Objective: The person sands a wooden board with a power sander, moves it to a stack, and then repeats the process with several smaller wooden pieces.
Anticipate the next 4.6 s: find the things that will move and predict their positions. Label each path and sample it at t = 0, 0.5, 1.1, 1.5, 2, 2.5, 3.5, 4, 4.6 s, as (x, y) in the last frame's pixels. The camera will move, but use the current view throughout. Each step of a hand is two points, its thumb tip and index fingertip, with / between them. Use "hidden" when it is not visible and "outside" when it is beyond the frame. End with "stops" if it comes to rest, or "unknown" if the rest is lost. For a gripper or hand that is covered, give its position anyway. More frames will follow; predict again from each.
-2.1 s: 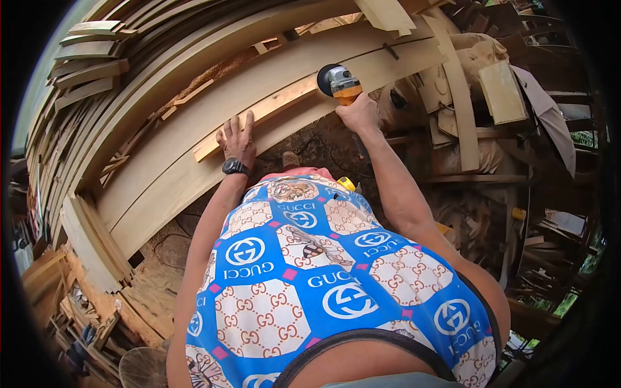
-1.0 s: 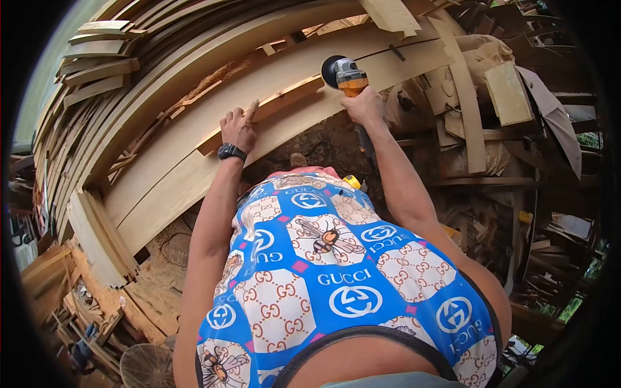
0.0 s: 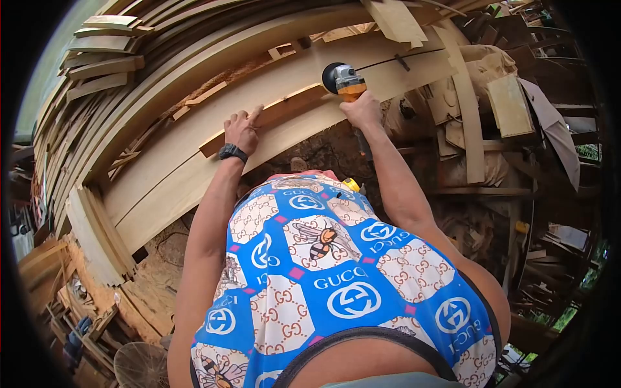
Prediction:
orange and silver power sander: (349, 85) (360, 93) (356, 99) (355, 101) (355, 100) (362, 99) (382, 107) (375, 109) (322, 114)
narrow light wooden strip: (263, 116) (271, 127) (274, 129) (272, 129) (272, 128) (273, 129) (266, 128) (269, 121) (276, 110)
left hand: (253, 123)/(261, 104) (261, 138)/(267, 118) (267, 143)/(274, 126) (266, 144)/(273, 126) (266, 144)/(274, 126) (266, 145)/(273, 126) (275, 118)/(277, 119) (282, 106)/(293, 117) (256, 129)/(246, 114)
right hand: (345, 101)/(358, 98) (356, 109)/(370, 106) (352, 117)/(368, 110) (352, 119)/(368, 112) (351, 117)/(368, 110) (359, 116)/(373, 112) (372, 121)/(383, 121) (364, 123)/(376, 123) (322, 134)/(336, 125)

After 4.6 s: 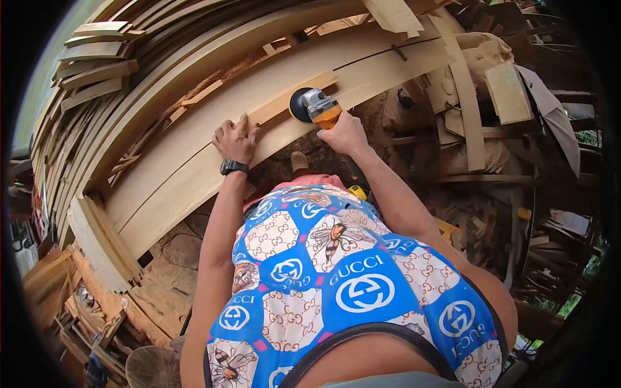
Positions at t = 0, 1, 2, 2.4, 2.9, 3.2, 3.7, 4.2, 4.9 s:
orange and silver power sander: (321, 109) (337, 81) (242, 127) (240, 129) (346, 84) (374, 75) (358, 79) (342, 82) (259, 119)
narrow light wooden strip: (276, 107) (264, 111) (262, 111) (262, 111) (265, 110) (270, 106) (266, 113) (260, 112) (270, 104)
left hand: (256, 127)/(245, 113) (242, 135)/(230, 120) (180, 168)/(171, 167) (191, 162)/(180, 157) (231, 142)/(225, 126) (234, 138)/(229, 122) (225, 141)/(225, 132) (223, 141)/(220, 131) (222, 135)/(224, 130)
right hand: (323, 129)/(336, 119) (335, 97)/(348, 93) (253, 145)/(265, 126) (252, 146)/(264, 127) (344, 100)/(360, 96) (367, 89)/(381, 91) (350, 95)/(365, 95) (339, 100)/(354, 97) (267, 140)/(281, 119)

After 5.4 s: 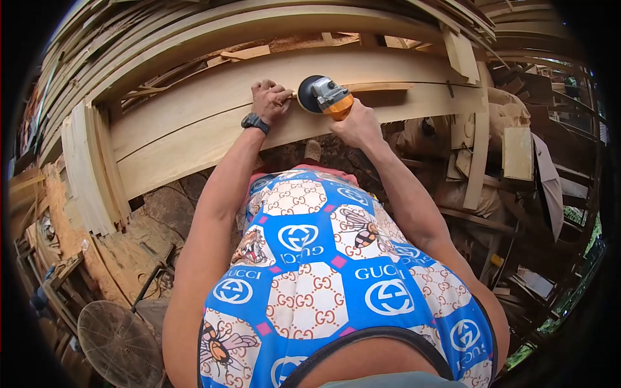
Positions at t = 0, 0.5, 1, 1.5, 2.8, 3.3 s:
orange and silver power sander: (331, 98) (383, 99) (420, 98) (445, 106) (399, 101) (419, 93)
narrow light wooden strip: (349, 88) (349, 87) (351, 86) (362, 85) (354, 92) hidden
left hand: (289, 97)/(292, 92) (289, 96)/(293, 91) (286, 95)/(292, 88) (298, 97)/(299, 74) (299, 104)/(295, 87) unknown
right hand: (336, 118)/(351, 107) (382, 116)/(394, 109) (418, 113)/(425, 113) (437, 115)/(444, 119) (398, 118)/(405, 116) (414, 104)/(422, 105)

